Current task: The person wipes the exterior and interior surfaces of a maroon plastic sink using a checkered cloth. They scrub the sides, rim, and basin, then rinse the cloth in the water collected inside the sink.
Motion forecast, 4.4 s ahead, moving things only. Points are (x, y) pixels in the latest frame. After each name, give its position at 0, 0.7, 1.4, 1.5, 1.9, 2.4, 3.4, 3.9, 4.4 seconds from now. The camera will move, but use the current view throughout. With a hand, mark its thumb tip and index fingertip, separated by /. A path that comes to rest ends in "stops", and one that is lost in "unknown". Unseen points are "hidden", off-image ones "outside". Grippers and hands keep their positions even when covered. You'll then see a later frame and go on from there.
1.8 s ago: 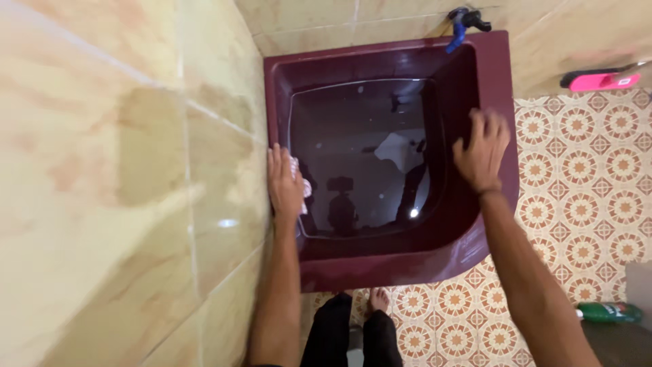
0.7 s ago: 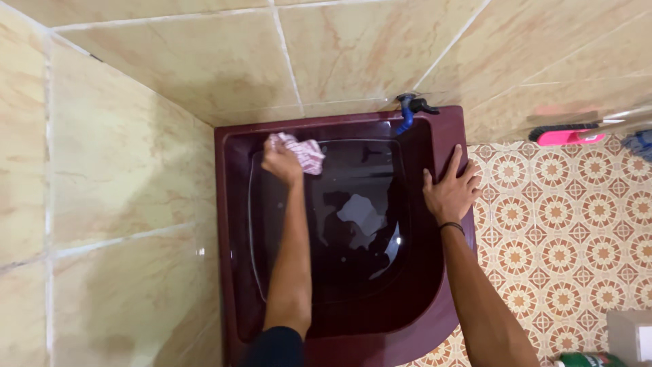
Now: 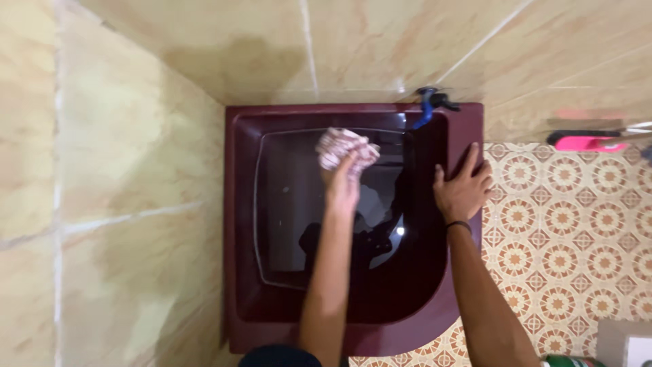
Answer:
red and white checkered cloth: (346, 150) (316, 105) (266, 122) (257, 125) (365, 123) (453, 114) (494, 171) (508, 108) (478, 202)
left hand: (348, 154)/(332, 140) (319, 109)/(302, 92) (266, 116)/(257, 111) (253, 124)/(249, 115) (369, 127)/(356, 112) (449, 122)/(452, 96) (486, 199)/(502, 155) (344, 273)/(332, 265) (349, 273)/(337, 271)
right hand: (436, 170)/(477, 145) (438, 169)/(479, 149) (439, 168)/(478, 145) (439, 167)/(478, 143) (440, 159)/(480, 137) (445, 147)/(496, 126) (513, 204)/(527, 186) (480, 118)/(489, 95) (454, 209)/(450, 184)

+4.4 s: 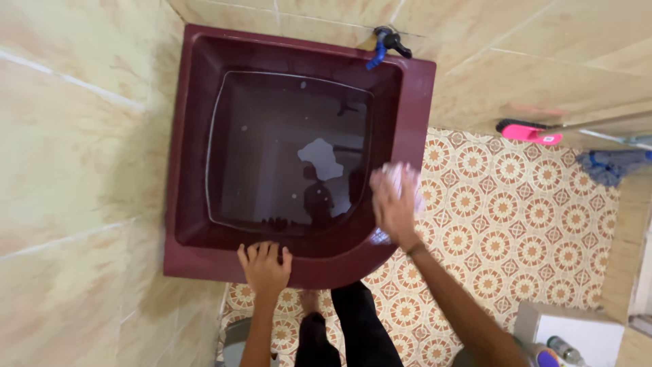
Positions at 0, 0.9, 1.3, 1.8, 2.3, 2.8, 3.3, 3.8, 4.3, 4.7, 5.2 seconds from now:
red and white checkered cloth: (399, 183) (374, 251) (400, 153) (379, 247) (387, 186) (354, 240) (278, 300) (339, 255) (360, 224) (321, 262) (328, 270)
left hand: (287, 249)/(277, 247) (309, 260)/(300, 259) (309, 262)/(301, 260) (308, 258)/(301, 257) (308, 257)/(302, 255) (272, 266)/(267, 262) (209, 267)/(202, 265) (213, 271)/(206, 267) (214, 268)/(207, 262) stops
right hand: (379, 189)/(377, 167) (366, 255)/(368, 239) (391, 159)/(395, 141) (373, 249)/(376, 233) (382, 190)/(387, 173) (348, 244)/(349, 227) (272, 305)/(267, 291) (326, 253)/(342, 240) (346, 233)/(352, 215) (310, 269)/(312, 253) (325, 275)/(328, 261)

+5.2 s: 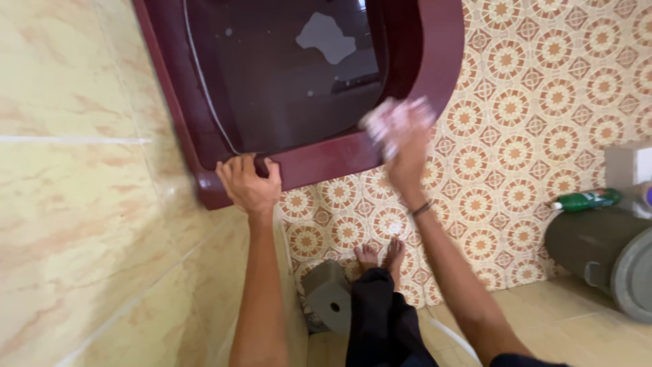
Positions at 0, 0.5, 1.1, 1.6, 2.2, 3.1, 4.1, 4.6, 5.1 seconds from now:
red and white checkered cloth: (394, 123) (461, 65) (360, 145) outside outside outside (373, 141) (387, 133) (459, 27)
left hand: (266, 158)/(254, 155) (268, 155)/(256, 151) (268, 152)/(257, 149) (288, 147)/(275, 143) (301, 137)/(284, 141) (308, 136)/(293, 138) (322, 134)/(308, 135) (328, 138)/(309, 138) (334, 132)/(313, 132)
right hand: (392, 131)/(391, 114) (454, 75)/(462, 63) (352, 161)/(353, 141) (434, 8)/outside outside outside (363, 155)/(364, 132) (376, 148)/(379, 126) (446, 46)/(458, 11)

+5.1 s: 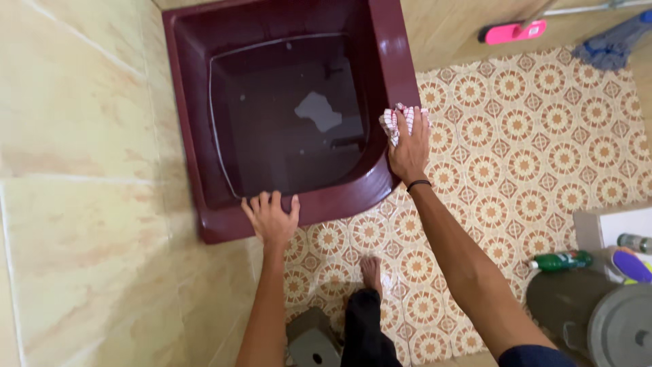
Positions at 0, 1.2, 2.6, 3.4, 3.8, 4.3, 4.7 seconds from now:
red and white checkered cloth: (401, 121) (399, 5) (310, 188) (229, 219) (306, 201) (327, 202) (233, 231)
left hand: (295, 197)/(278, 195) (287, 193)/(271, 188) (309, 191)/(303, 179) (250, 209)/(230, 198) (315, 205)/(303, 188) (340, 206)/(327, 190) (251, 222)/(228, 211)
right hand: (392, 134)/(399, 110) (391, 25)/outside (298, 207)/(301, 179) (337, 186)/(346, 183) (342, 184)/(349, 183) stops

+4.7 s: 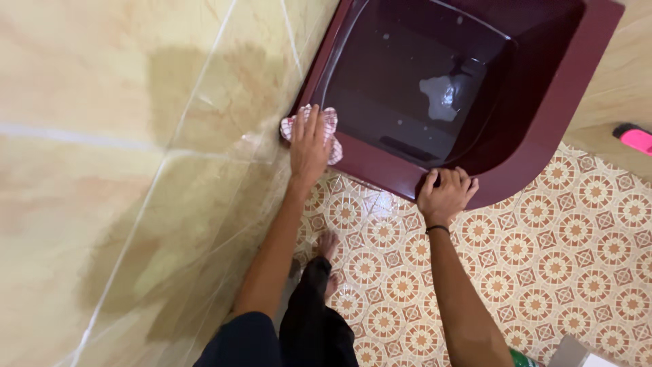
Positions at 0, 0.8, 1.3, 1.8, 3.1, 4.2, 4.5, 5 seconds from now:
red and white checkered cloth: (312, 131) (341, 36) outside (315, 98) (315, 135) (289, 119) (293, 131) (302, 131)
left hand: (331, 135)/(323, 110) (355, 43)/(361, 22) outside (317, 124)/(317, 112) (352, 149)/(343, 151) (285, 137)/(256, 128) (286, 139)/(259, 128) (279, 135)/(254, 126)
right hand: (435, 171)/(437, 173) (431, 189)/(432, 188) (435, 190)/(437, 186) (433, 182)/(436, 182) (416, 175)/(420, 172) (292, 119)/(289, 115) (296, 132)/(290, 125) (303, 134)/(297, 129)

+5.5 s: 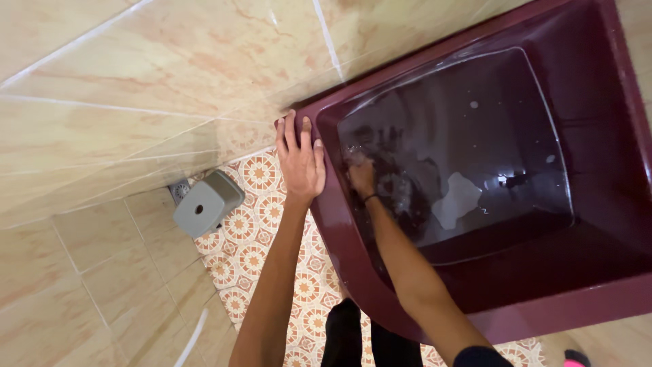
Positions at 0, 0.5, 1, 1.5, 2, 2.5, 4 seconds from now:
red and white checkered cloth: (354, 156) (361, 153) (331, 134) (348, 208) (336, 177) (331, 187) (396, 263)
left hand: (317, 141)/(307, 118) (320, 143)/(308, 119) (319, 143)/(306, 121) (313, 140)/(305, 117) (315, 133)/(315, 115) (329, 142)/(341, 128) (375, 226)/(371, 209)
right hand: (349, 161)/(348, 159) (353, 150)/(355, 144) (329, 138)/(326, 125) (347, 213)/(342, 203) (301, 170)/(312, 147) (328, 176)/(335, 184) (399, 265)/(414, 262)

